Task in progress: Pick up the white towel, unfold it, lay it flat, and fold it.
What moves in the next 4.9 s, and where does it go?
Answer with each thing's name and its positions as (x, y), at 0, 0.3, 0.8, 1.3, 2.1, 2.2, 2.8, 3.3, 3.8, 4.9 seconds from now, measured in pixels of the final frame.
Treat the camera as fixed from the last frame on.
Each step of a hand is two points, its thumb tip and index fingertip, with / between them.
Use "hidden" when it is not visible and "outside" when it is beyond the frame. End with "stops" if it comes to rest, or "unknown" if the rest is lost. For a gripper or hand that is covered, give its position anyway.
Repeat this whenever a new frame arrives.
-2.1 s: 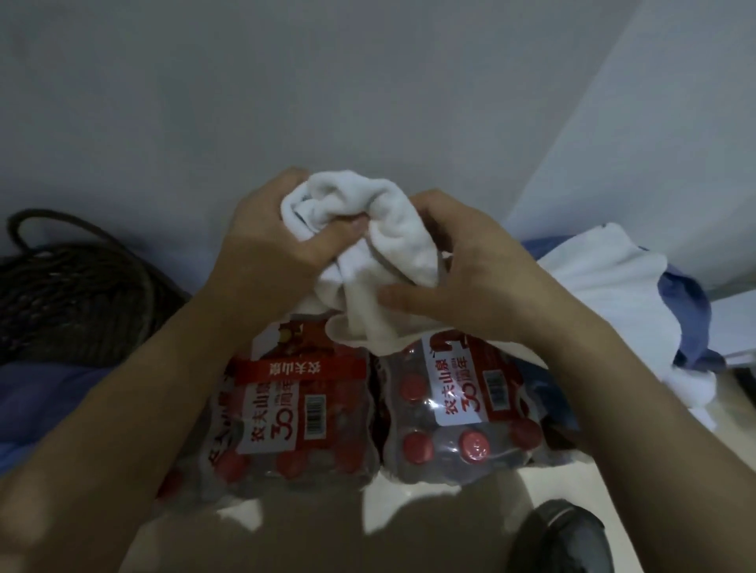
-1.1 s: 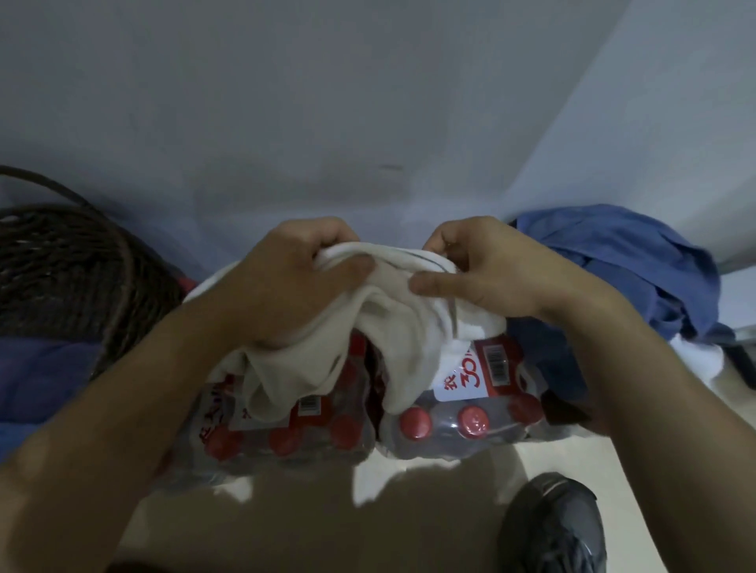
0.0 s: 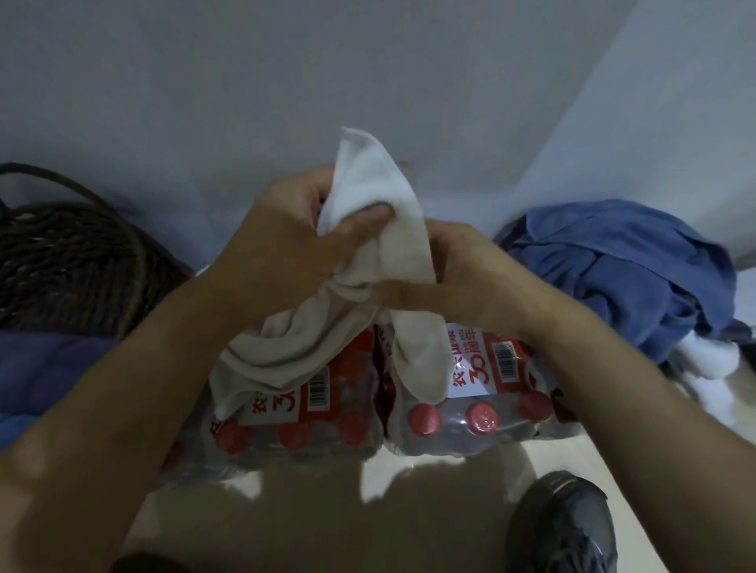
white towel: (360, 278) (346, 275) (365, 298) (327, 328) (313, 370) (335, 409) (384, 472) (390, 472) (365, 392) (364, 369)
left hand: (390, 206)/(387, 199) (321, 166)/(301, 183) (312, 200)/(284, 178) (376, 224)/(370, 230) (311, 382)/(312, 348) (338, 428)/(345, 384) (383, 453)/(393, 393) (335, 432)/(330, 397) (274, 315)/(268, 333) (295, 304)/(276, 269)
right hand: (378, 292)/(378, 261) (408, 238)/(401, 257) (409, 253)/(410, 260) (401, 237)/(387, 224) (314, 403)/(321, 387) (339, 443)/(340, 420) (414, 497)/(386, 463) (410, 442)/(398, 450) (444, 347)/(453, 327) (405, 323)/(418, 287)

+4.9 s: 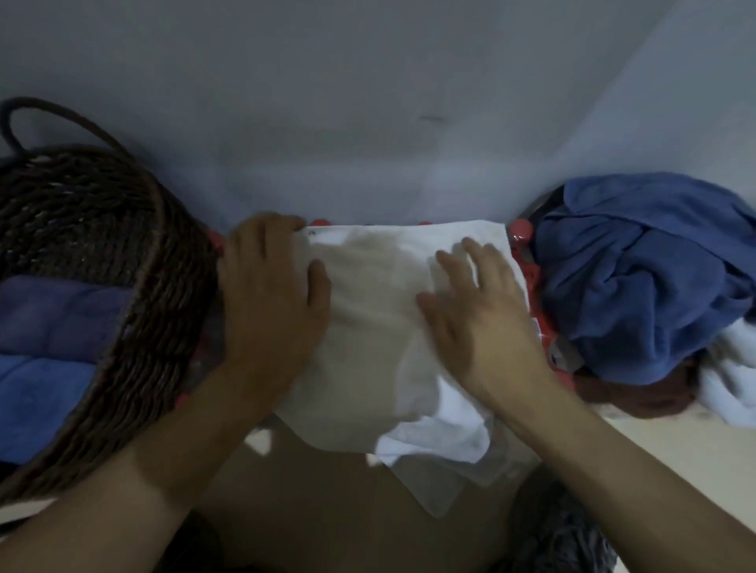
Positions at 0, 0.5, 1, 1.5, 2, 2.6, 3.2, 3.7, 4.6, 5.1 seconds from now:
white towel: (384, 337) (379, 334) (389, 317) (394, 322) (383, 328) (396, 337) (397, 341) (409, 346) (399, 335) (412, 321)
left hand: (316, 265)/(297, 228) (341, 288)/(322, 234) (306, 378)/(293, 401) (315, 442)/(305, 441) (286, 454)/(244, 451) (359, 353)/(340, 299) (361, 353)/(342, 295) (361, 355)/(341, 296) (332, 325)/(322, 293) (342, 479)/(331, 453)
right hand: (428, 292)/(443, 256) (422, 308)/(442, 260) (375, 348)/(373, 330) (299, 409)/(293, 366) (311, 386)/(294, 366) (460, 336)/(477, 349) (482, 359)/(485, 348) (511, 370)/(542, 317) (430, 323)/(440, 287) (356, 473)/(345, 448)

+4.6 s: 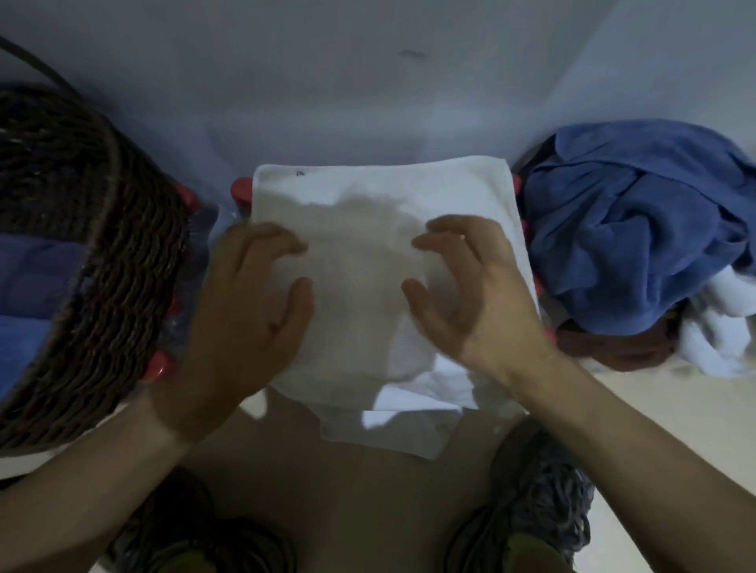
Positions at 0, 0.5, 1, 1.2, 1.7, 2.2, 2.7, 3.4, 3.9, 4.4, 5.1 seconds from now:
white towel: (378, 289) (396, 280) (392, 282) (384, 286) (372, 293) (367, 273) (371, 282) (375, 287) (397, 291) (386, 283) (390, 285)
left hand: (307, 278)/(297, 246) (326, 436)/(315, 411) (310, 421)/(314, 412) (303, 426)/(318, 419) (344, 421)/(346, 417) (336, 316)/(340, 319) (351, 337)/(347, 314) (328, 279)/(317, 299) (228, 213)/(237, 236) (227, 174)/(228, 190) (270, 167)/(258, 171)
right hand: (411, 277)/(421, 240) (339, 428)/(327, 405) (322, 449)/(323, 399) (327, 463)/(334, 421) (326, 377)/(344, 341) (314, 395)/(349, 356) (371, 286)/(409, 283) (380, 385)/(378, 366) (534, 232)/(511, 214) (517, 152)/(511, 203) (511, 183)/(520, 175)

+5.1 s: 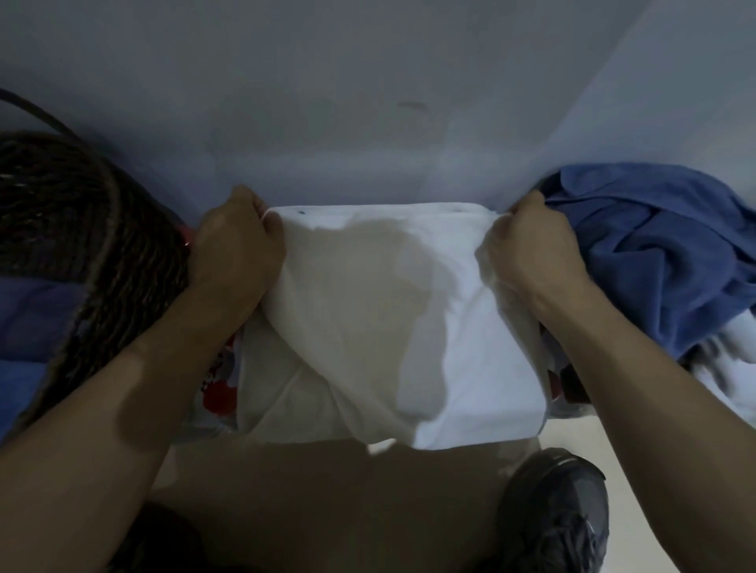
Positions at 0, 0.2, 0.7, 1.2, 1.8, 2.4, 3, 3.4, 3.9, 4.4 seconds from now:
white towel: (390, 325) (392, 328) (389, 321) (389, 312) (392, 310) (381, 327) (370, 332) (364, 343) (367, 338) (378, 323)
left hand: (271, 209)/(259, 213) (280, 216)/(263, 199) (257, 206)/(251, 196) (232, 195)/(234, 192) (241, 200)/(227, 183) (263, 197)/(251, 183) (297, 415)/(287, 402) (251, 462)/(212, 494) (247, 494)/(252, 504) (250, 475)/(236, 482)
right hand: (510, 223)/(519, 215) (500, 218)/(509, 214) (480, 206)/(485, 209) (499, 172)/(514, 200) (506, 173)/(521, 187) (257, 201)/(269, 191) (267, 198)/(275, 204) (264, 198)/(276, 201) (258, 202)/(273, 201) (249, 207)/(270, 187)

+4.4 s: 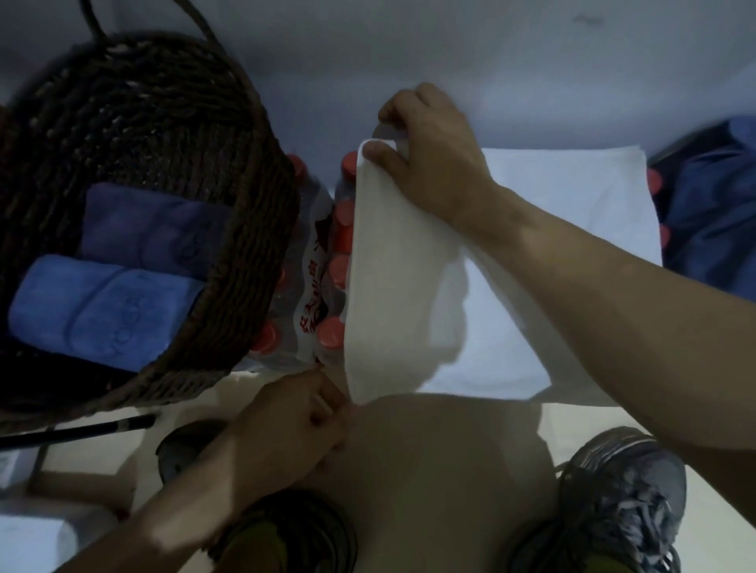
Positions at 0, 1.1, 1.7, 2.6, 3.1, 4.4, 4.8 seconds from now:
white towel: (484, 278) (505, 290) (511, 292) (550, 275) (532, 257) (541, 297) (531, 281)
left hand: (357, 409)/(343, 414) (622, 228)/(637, 197) (625, 231)/(634, 198) (708, 360)/(712, 333) (679, 305)/(650, 280) (405, 246)/(392, 244) (380, 223)/(365, 230)
right hand: (368, 139)/(386, 121) (636, 384)/(675, 324) (666, 434)/(679, 441) outside/(721, 365) (696, 252)/(680, 261) outside (712, 242)/(690, 259)

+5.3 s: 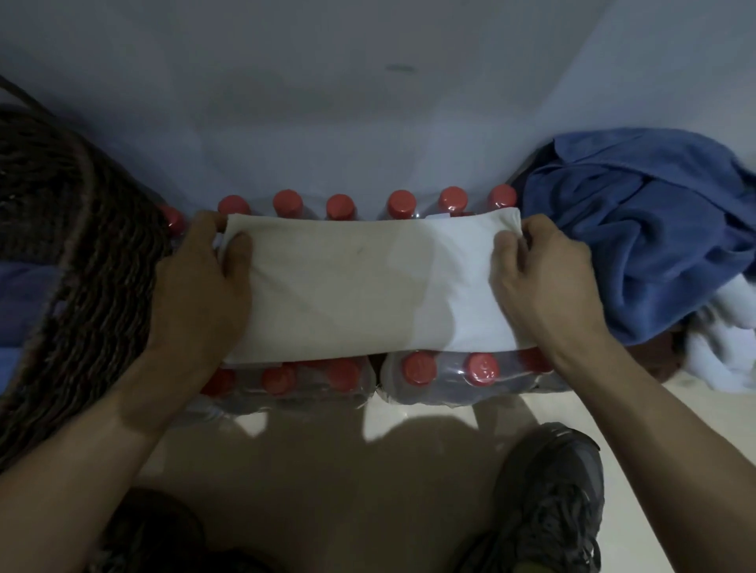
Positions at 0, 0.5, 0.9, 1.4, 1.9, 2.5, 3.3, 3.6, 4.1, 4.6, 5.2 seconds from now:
white towel: (372, 287) (379, 290) (381, 297) (379, 301) (388, 299) (436, 322) (303, 322) (297, 329) (308, 326) (342, 351) (422, 313)
left hand: (247, 234)/(236, 229) (264, 276)/(230, 243) (243, 269)/(200, 231) (329, 305)/(301, 249) (323, 311)/(298, 253) (354, 348)/(327, 281) (295, 331)/(286, 295) (270, 329)/(252, 308) (300, 367)/(277, 331) (319, 326)/(317, 250) (339, 258)/(316, 241)
right hand: (514, 232)/(520, 254) (507, 276)/(515, 277) (514, 277)/(527, 287) (500, 288)/(516, 290) (522, 244)/(505, 289) (561, 223)/(578, 283) (296, 320)/(275, 296) (290, 349)/(299, 300) (292, 354)/(320, 294) (412, 395)/(375, 282) (476, 243)/(471, 233)

